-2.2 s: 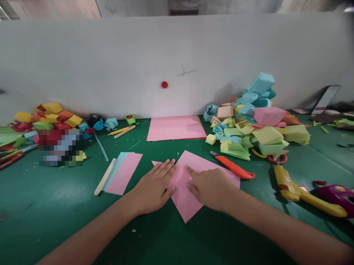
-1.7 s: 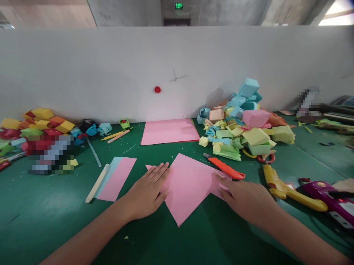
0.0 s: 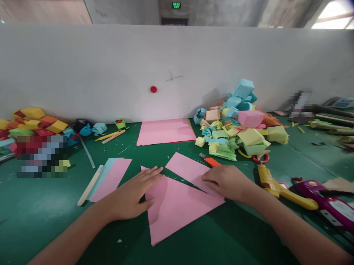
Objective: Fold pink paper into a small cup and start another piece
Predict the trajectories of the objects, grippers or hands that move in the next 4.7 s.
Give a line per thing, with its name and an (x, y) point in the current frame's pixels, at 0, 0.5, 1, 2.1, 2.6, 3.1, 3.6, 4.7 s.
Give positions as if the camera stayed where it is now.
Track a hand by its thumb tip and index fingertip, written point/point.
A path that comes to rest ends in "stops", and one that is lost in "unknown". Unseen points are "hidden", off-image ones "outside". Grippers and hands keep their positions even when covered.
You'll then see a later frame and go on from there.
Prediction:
pink square origami sheet: (176, 204) (166, 234) (165, 242) (168, 178) (168, 176) (168, 172) (168, 171) (178, 170)
pink rectangular paper strip: (194, 172) (205, 210) (206, 211) (229, 178) (220, 189) (217, 197) (212, 197) (234, 222)
left hand: (153, 199)/(165, 178) (152, 203)/(163, 194) (149, 204)/(157, 202) (146, 173)/(151, 166) (145, 183)/(153, 167) (152, 188)/(154, 163) (146, 171)/(151, 161) (161, 184)/(154, 165)
right hand: (207, 180)/(204, 184) (212, 192)/(195, 185) (203, 197)/(195, 174) (224, 165)/(218, 153) (213, 187)/(204, 181) (214, 189)/(201, 178) (209, 192)/(200, 179) (217, 174)/(206, 175)

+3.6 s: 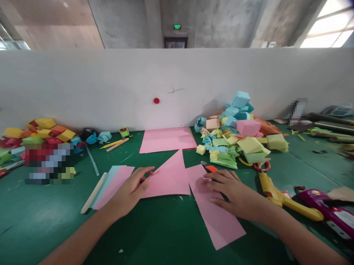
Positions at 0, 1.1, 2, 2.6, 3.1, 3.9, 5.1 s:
pink square origami sheet: (170, 179) (180, 178) (190, 207) (194, 211) (183, 193) (180, 195) (175, 200)
pink rectangular paper strip: (213, 204) (218, 221) stops
left hand: (149, 178)/(154, 168) (163, 191)/(157, 172) (162, 218)/(182, 191) (165, 242)/(189, 213) (166, 196)/(170, 180) (173, 216)/(183, 203) (174, 221)/(183, 211)
right hand: (212, 200)/(202, 187) (218, 182)/(208, 182) (218, 184)/(209, 191) (228, 204)/(209, 204) (211, 193)/(216, 202) (205, 208)/(192, 192) (204, 212)/(190, 198)

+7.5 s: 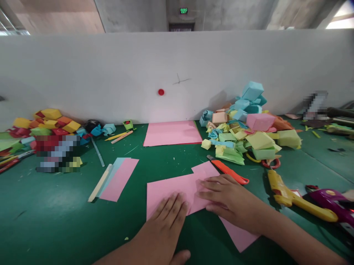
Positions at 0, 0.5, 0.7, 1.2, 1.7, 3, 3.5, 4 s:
pink square origami sheet: (179, 194) (179, 194) (179, 195) (177, 199) (177, 200) (191, 195) (193, 203) (184, 197)
left hand: (182, 250)/(192, 206) outside/(189, 206) (175, 235)/(188, 206) outside/(162, 223) (146, 225)/(160, 185) unknown
right hand: (207, 208)/(196, 196) (202, 250)/(186, 205) (205, 235)/(186, 206) outside/(199, 210) (216, 234)/(195, 199) (209, 199)/(202, 190) (219, 197)/(200, 199) (213, 195)/(201, 196)

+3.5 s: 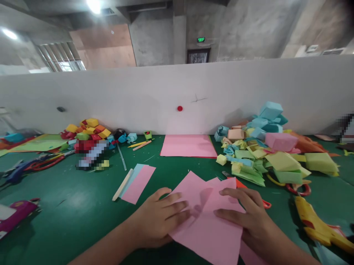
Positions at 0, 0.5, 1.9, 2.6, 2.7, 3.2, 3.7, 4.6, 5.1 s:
pink square origami sheet: (209, 216) (200, 208) (200, 197) stops
left hand: (181, 228)/(192, 214) (160, 199)/(174, 193) (169, 196)/(184, 185) (178, 208)/(188, 206) (178, 208)/(188, 206) (178, 208)/(189, 203) (177, 208)/(189, 202) (177, 209)/(188, 203) (178, 218)/(190, 201)
right hand: (236, 214)/(216, 212) (230, 211)/(217, 209) (226, 205)/(244, 225) (219, 224)/(206, 206) (219, 223)/(206, 205) (218, 224)/(205, 202) (219, 223)/(205, 200) unknown

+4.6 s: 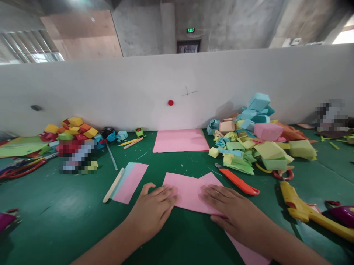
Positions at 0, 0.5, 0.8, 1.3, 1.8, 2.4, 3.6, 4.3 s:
left hand: (170, 206)/(182, 198) (172, 214)/(184, 197) (171, 224)/(183, 197) (177, 244)/(184, 202) (178, 245)/(185, 205) (179, 249)/(184, 205) (158, 211)/(164, 209) (162, 212)/(162, 211)

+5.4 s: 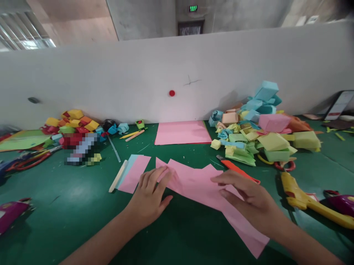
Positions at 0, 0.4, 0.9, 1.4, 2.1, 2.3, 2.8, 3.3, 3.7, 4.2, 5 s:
pink square origami sheet: (195, 184) (185, 186) (186, 179) (183, 178) (188, 183) stops
left hand: (167, 191)/(173, 171) (161, 189)/(173, 189) (177, 212)/(183, 203) (180, 219)/(187, 205) (185, 228)/(192, 215) (186, 227)/(196, 220) (185, 227)/(198, 216) (186, 234)/(199, 215) (190, 239)/(202, 217) (192, 242)/(199, 219) (190, 241)/(190, 223)
right hand: (222, 189)/(210, 181) (204, 225)/(190, 231) (197, 202)/(200, 209) (200, 197)/(199, 200) (202, 197)/(198, 197) (203, 196)/(197, 193) (203, 202)/(196, 199) (204, 201)/(196, 202) (204, 202)/(198, 204) (205, 205)/(197, 204) (200, 223)/(199, 224)

